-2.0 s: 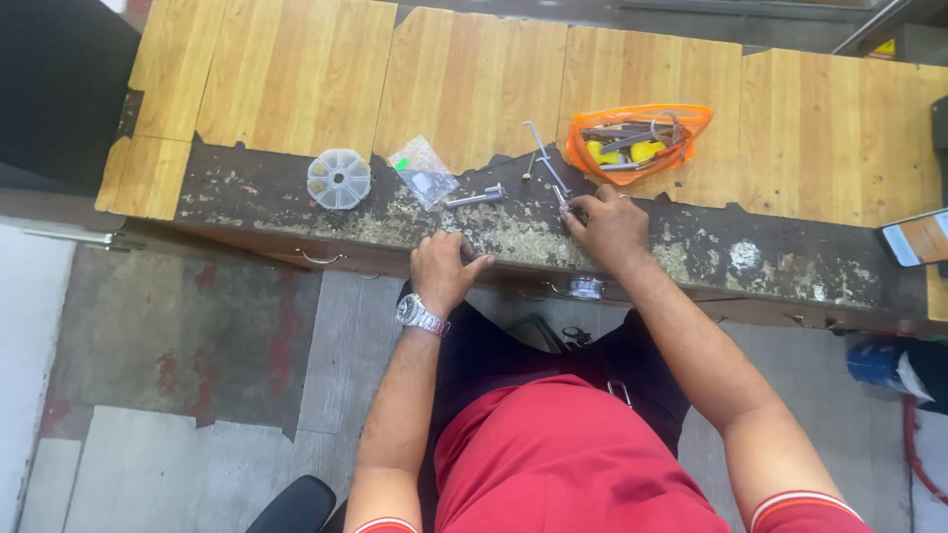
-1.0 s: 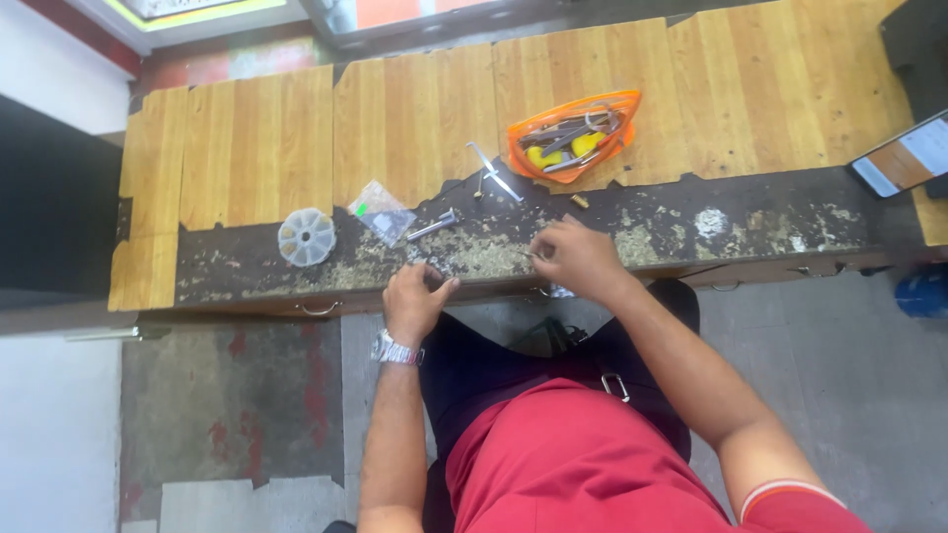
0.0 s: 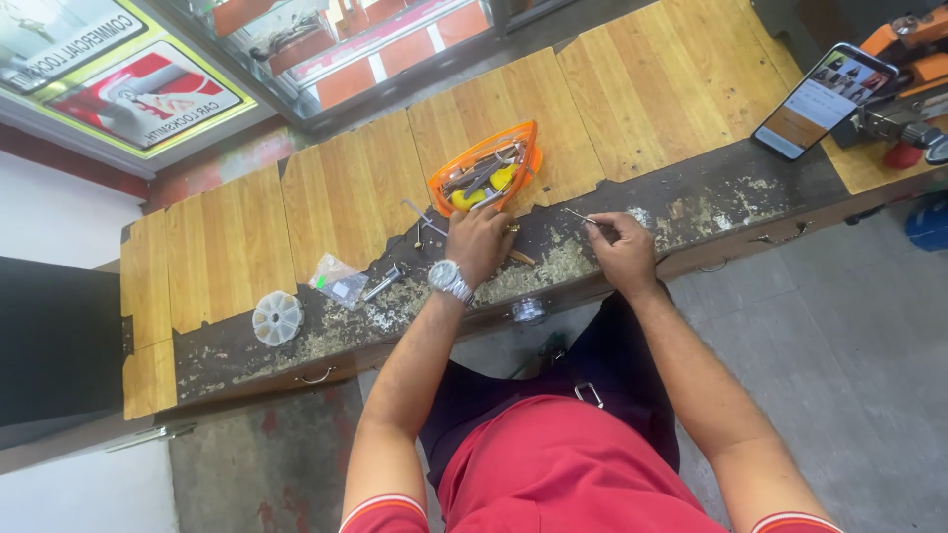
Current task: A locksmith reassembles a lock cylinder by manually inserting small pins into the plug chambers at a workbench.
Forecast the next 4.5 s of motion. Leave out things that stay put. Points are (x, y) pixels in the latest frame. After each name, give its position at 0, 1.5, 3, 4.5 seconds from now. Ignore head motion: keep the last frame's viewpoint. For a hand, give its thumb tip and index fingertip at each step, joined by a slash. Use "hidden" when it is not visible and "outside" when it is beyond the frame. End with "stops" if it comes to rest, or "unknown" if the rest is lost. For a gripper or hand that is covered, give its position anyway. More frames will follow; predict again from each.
brass lock plug: (512, 228) (470, 311) (475, 326) (464, 325)
small silver key: (582, 218) (507, 304) (508, 316) (499, 319)
left hand: (511, 236)/(514, 226) (481, 311)/(480, 303) (486, 332)/(485, 313) (475, 327)/(474, 312)
right hand: (589, 225)/(591, 219) (518, 306)/(517, 298) (513, 317)/(513, 310) (516, 320)/(508, 313)

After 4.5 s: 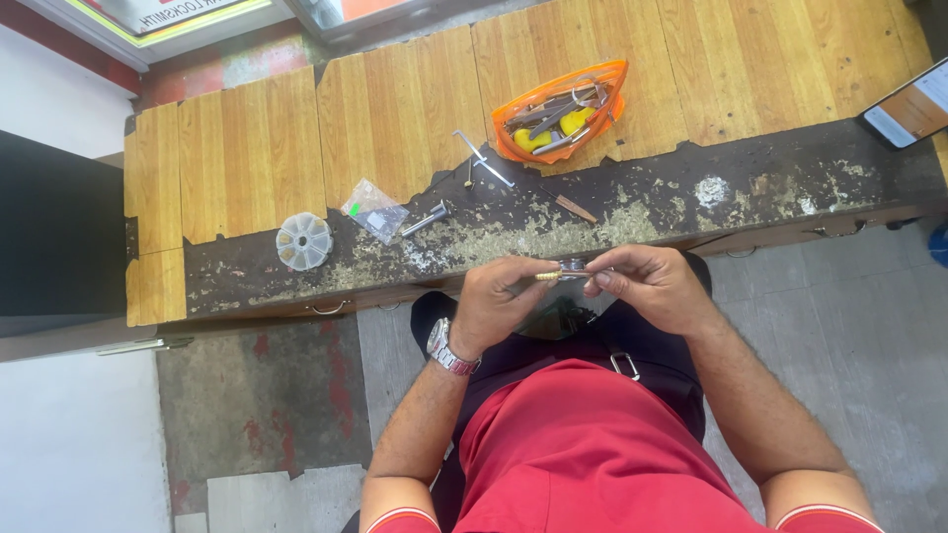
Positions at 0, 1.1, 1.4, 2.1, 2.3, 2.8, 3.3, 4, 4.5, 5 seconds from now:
brass lock plug: (548, 275) (554, 276) (560, 274) (557, 276) (551, 276) (523, 297) (493, 293) (407, 278) (408, 267) (408, 268)
small silver key: (576, 274) (575, 274) (573, 275) (575, 269) (569, 271) (539, 290) (506, 285) (419, 268) (417, 255) (416, 257)
left hand: (555, 279)/(558, 262) (550, 277)/(552, 266) (554, 278)/(557, 266) (565, 282)/(565, 260) (557, 281)/(558, 264) (532, 303)/(529, 287) (507, 296)/(506, 282) (420, 275)/(416, 267) (416, 267)/(412, 258) (415, 268)/(412, 259)
right hand: (596, 278)/(587, 269) (589, 274)/(590, 255) (580, 276)/(573, 261) (579, 265)/(574, 257) (573, 268)/(568, 260) (543, 293)/(537, 284) (510, 287)/(506, 280) (481, 236)/(474, 227) (426, 224)/(416, 206) (428, 217)/(421, 206)

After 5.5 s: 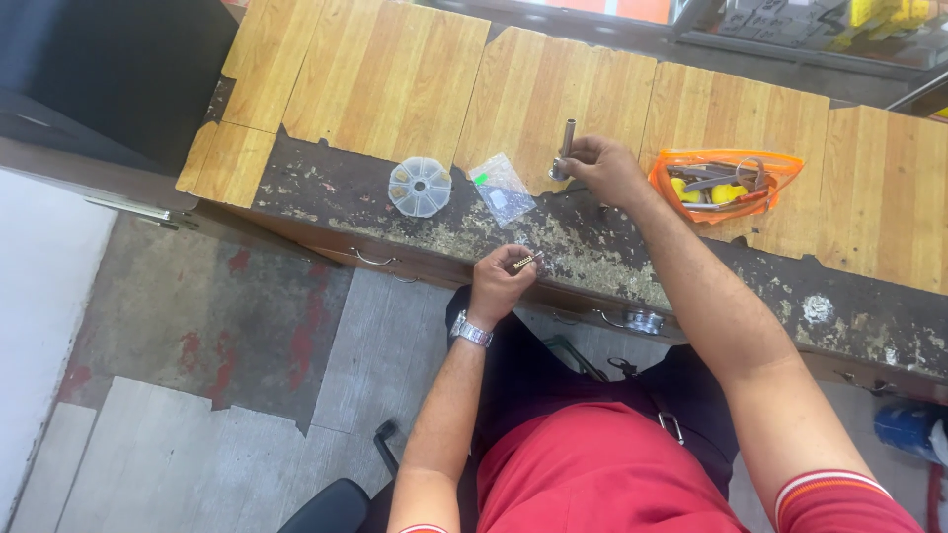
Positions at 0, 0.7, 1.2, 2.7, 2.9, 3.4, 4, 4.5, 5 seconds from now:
brass lock plug: (523, 262) (523, 261) (526, 254) (563, 242) (564, 242) (567, 246) stops
small silver key: (538, 256) (538, 254) (539, 250) (583, 237) stops
left hand: (533, 266)/(531, 255) (536, 264)/(535, 254) (541, 258)/(536, 251) (573, 250)/(576, 234) (575, 251)/(578, 235) (580, 252)/(581, 234) (573, 255)/(573, 214) (564, 252)/(568, 220) (562, 251)/(563, 220)
right hand: (557, 168)/(559, 153) (603, 195)/(611, 176) (637, 283)/(636, 282) (636, 291)/(640, 293) (637, 291)/(640, 294) (636, 291)/(639, 293) (636, 291)/(638, 294) (633, 290)/(635, 294) (628, 283)/(627, 278)

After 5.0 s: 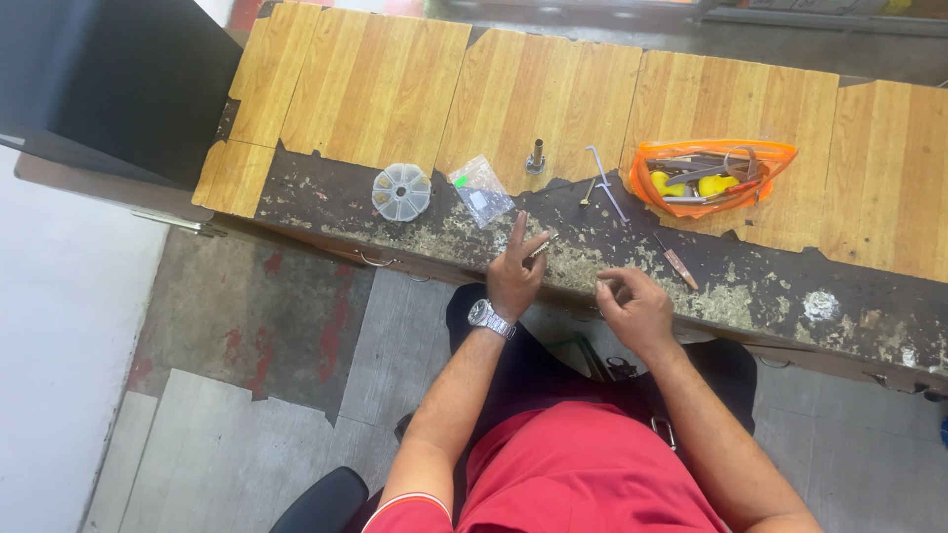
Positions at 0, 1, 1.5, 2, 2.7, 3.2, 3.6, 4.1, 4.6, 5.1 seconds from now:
left hand: (537, 249)/(532, 219) (538, 245)/(513, 208) (542, 247)/(526, 211) (555, 250)/(548, 241) (555, 251)/(546, 246) stops
right hand: (601, 280)/(600, 275) (550, 281)/(535, 256) (580, 259)/(571, 245) (606, 269)/(598, 263) stops

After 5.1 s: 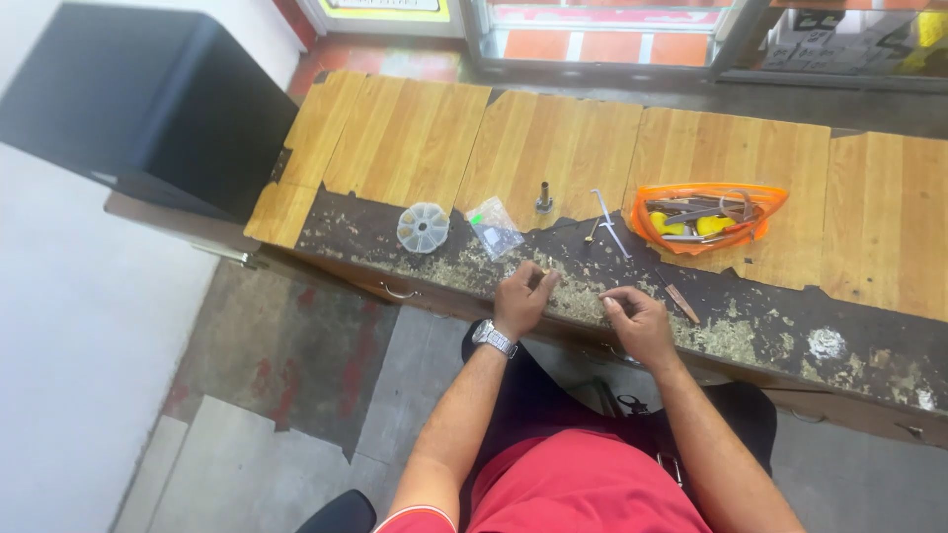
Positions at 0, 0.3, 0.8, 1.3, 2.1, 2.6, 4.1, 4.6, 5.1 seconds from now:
brass lock plug: (542, 272) (540, 265) (564, 270) (614, 299) (601, 298) stops
small silver key: (555, 269) (571, 276) (599, 288) (629, 301) (617, 303) stops
left hand: (555, 272)/(544, 282) (547, 257)/(548, 277) (572, 275)/(570, 270) (620, 308)/(626, 284) (605, 308)/(614, 290) (601, 310)/(609, 290) (586, 297)/(592, 281) stops
right hand: (607, 300)/(600, 296) (614, 304)/(607, 298) (630, 309)/(631, 281) (631, 302)/(624, 295) (619, 307)/(615, 295) (611, 308)/(610, 296) (611, 310)/(611, 295) (603, 309)/(610, 297) (599, 310)/(609, 298)

